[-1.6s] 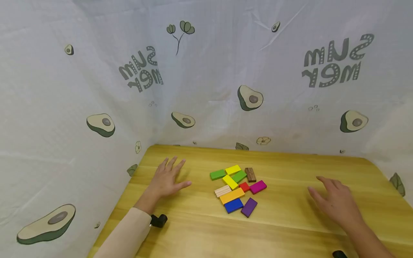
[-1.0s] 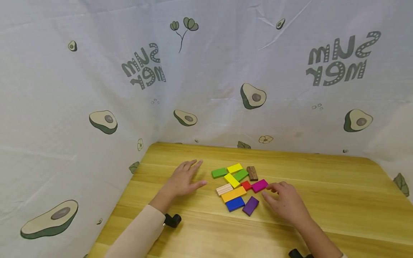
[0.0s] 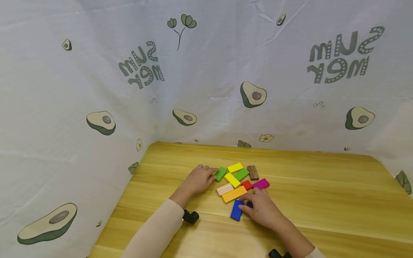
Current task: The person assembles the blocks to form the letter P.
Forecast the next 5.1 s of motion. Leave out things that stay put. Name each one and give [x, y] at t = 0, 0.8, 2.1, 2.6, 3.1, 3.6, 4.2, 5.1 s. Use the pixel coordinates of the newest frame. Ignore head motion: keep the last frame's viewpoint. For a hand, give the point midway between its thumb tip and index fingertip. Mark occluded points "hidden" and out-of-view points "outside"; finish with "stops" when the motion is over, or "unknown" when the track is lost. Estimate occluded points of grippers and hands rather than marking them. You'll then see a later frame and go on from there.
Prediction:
green block: [221, 174] [220, 174] [213, 163] [213, 162] [213, 162] [213, 162] [213, 162] [213, 158]
blue block: [237, 210] [238, 210] [218, 184] [213, 178] [211, 175] [211, 174] [211, 175] [211, 171]
left hand: [226, 174] [226, 172] [219, 160] [218, 160] [219, 160] [219, 160] [220, 164] [222, 163]
right hand: [247, 207] [247, 217] [227, 187] [222, 181] [218, 177] [218, 177] [236, 179] [257, 209]

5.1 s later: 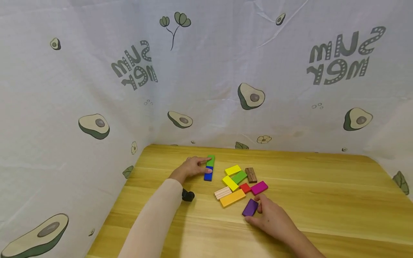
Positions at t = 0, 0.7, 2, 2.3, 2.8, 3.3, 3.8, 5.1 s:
purple block: [250, 208] [251, 210] [235, 195] [226, 190] [212, 187] stops
right hand: [257, 213] [259, 215] [244, 199] [235, 193] [220, 189] [217, 190] stops

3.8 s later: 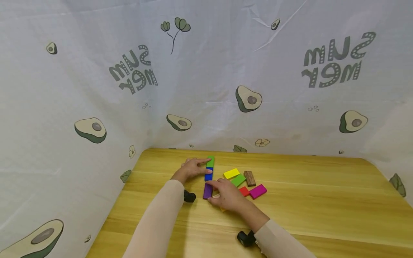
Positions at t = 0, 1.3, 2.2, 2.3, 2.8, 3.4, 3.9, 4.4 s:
long orange block: hidden hidden [230, 203] [231, 203] [230, 202] [232, 211] [231, 211] [223, 211]
right hand: [215, 193] [214, 190] [245, 204] [245, 203] [244, 201] [243, 207] [240, 214] [231, 214]

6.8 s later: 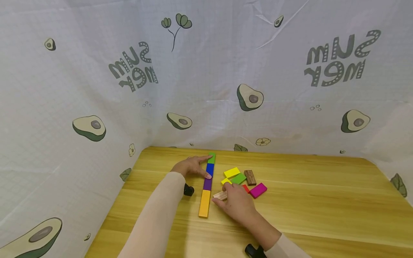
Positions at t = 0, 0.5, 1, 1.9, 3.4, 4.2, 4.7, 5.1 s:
pale striped wooden block: [220, 196] [221, 197] [222, 201] [210, 204] [202, 228] stops
right hand: [225, 199] [233, 199] [231, 203] [220, 210] [211, 223] [211, 220] [227, 200] [240, 193]

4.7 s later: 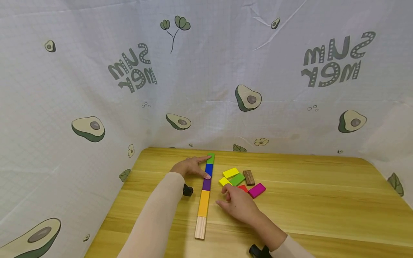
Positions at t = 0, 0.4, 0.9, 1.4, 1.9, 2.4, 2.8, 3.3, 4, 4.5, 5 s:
yellow block: [225, 182] [227, 185] [226, 185] [224, 185] [225, 165] [226, 160] [226, 158] [224, 155] [222, 154] stops
right hand: [226, 200] [239, 193] [239, 194] [238, 191] [239, 170] [240, 161] [240, 161] [239, 160] [236, 162] stops

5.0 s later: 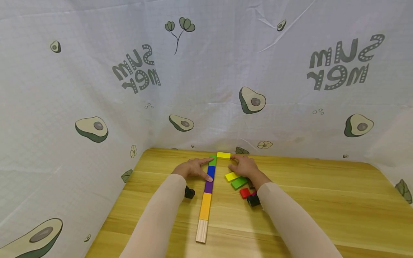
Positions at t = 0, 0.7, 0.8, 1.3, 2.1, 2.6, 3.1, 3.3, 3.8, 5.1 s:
yellow block: [232, 176] [232, 176] [232, 176] [232, 176] [231, 174] [232, 169] [237, 162] [238, 161] [239, 158] [238, 156]
right hand: [238, 162] [242, 168] [243, 171] [245, 175] [244, 177] [245, 170] [249, 162] [251, 162] [252, 160] [252, 163]

